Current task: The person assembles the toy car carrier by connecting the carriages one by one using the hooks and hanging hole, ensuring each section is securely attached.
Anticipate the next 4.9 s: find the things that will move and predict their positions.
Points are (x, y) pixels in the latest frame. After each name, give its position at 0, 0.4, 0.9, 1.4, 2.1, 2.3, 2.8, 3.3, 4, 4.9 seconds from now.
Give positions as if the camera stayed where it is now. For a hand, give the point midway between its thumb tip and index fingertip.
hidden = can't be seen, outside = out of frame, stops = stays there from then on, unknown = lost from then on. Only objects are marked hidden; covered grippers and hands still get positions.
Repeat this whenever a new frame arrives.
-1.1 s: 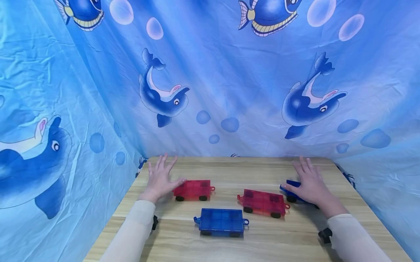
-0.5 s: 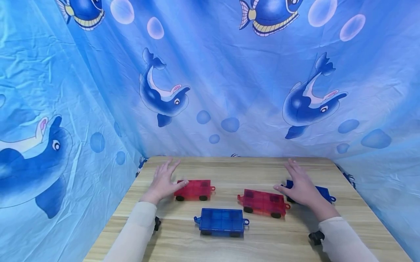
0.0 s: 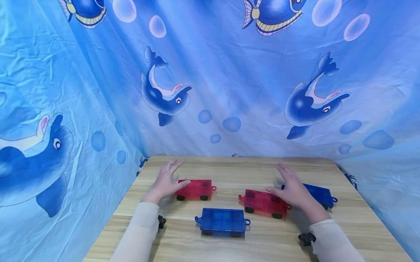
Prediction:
red toy carriage: (194, 190) (194, 190) (194, 190) (194, 190) (194, 190) (195, 188) (193, 189) (187, 188) (180, 186) (179, 184)
blue toy carriage: (222, 221) (222, 221) (222, 221) (222, 221) (222, 221) (223, 221) (223, 221) (223, 219) (220, 211) (218, 201)
left hand: (182, 172) (189, 175) (195, 179) (199, 183) (202, 188) (202, 189) (198, 190) (193, 188) (185, 186) (184, 182)
right hand: (269, 177) (257, 178) (241, 186) (231, 196) (220, 213) (219, 219) (219, 224) (218, 220) (217, 213) (215, 204)

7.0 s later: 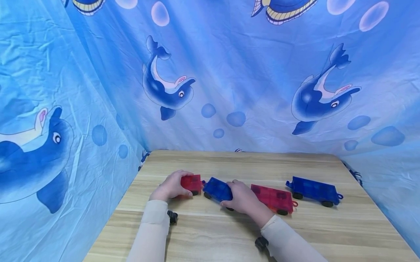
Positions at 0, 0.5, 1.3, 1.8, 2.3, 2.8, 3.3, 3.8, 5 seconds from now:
red toy carriage: (184, 186) (180, 187) (174, 190) (172, 191) stops
left hand: (189, 186) (186, 188) (180, 191) (178, 191) (176, 191) (185, 180) (207, 177) (220, 181) (222, 193)
right hand: (220, 196) (221, 196) (220, 194) (234, 187) (254, 192) (259, 189) (253, 187) (255, 193) (254, 197)

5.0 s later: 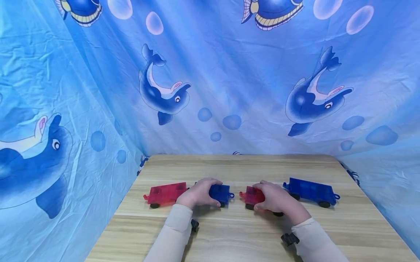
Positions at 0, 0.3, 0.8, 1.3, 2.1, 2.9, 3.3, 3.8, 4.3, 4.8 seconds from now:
red toy carriage: (266, 199) (265, 199) (261, 199) (258, 198) (253, 196) (251, 196) stops
right hand: (250, 199) (249, 199) (247, 198) (243, 198) (239, 196) stops

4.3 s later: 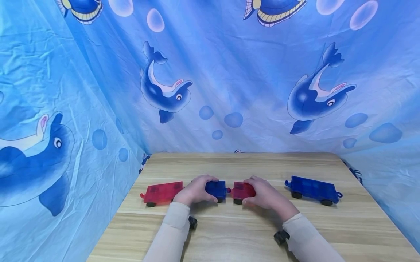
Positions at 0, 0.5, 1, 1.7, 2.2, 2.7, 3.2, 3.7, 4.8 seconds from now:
left hand: (215, 192) (212, 192) (212, 192) (211, 192) (210, 192) (210, 192) (210, 191) (213, 186) (250, 191)
right hand: (240, 193) (239, 193) (240, 193) (265, 184) (291, 184) (306, 187) (308, 189) (306, 190) (301, 192)

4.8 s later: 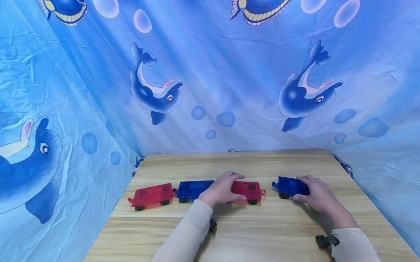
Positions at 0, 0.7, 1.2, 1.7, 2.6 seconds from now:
blue toy carriage: (299, 189) (298, 191) (294, 192) stops
left hand: (243, 189) (249, 193) (248, 194) (249, 191) (253, 191)
right hand: (293, 188) (291, 191) (287, 192) (286, 192) (284, 192)

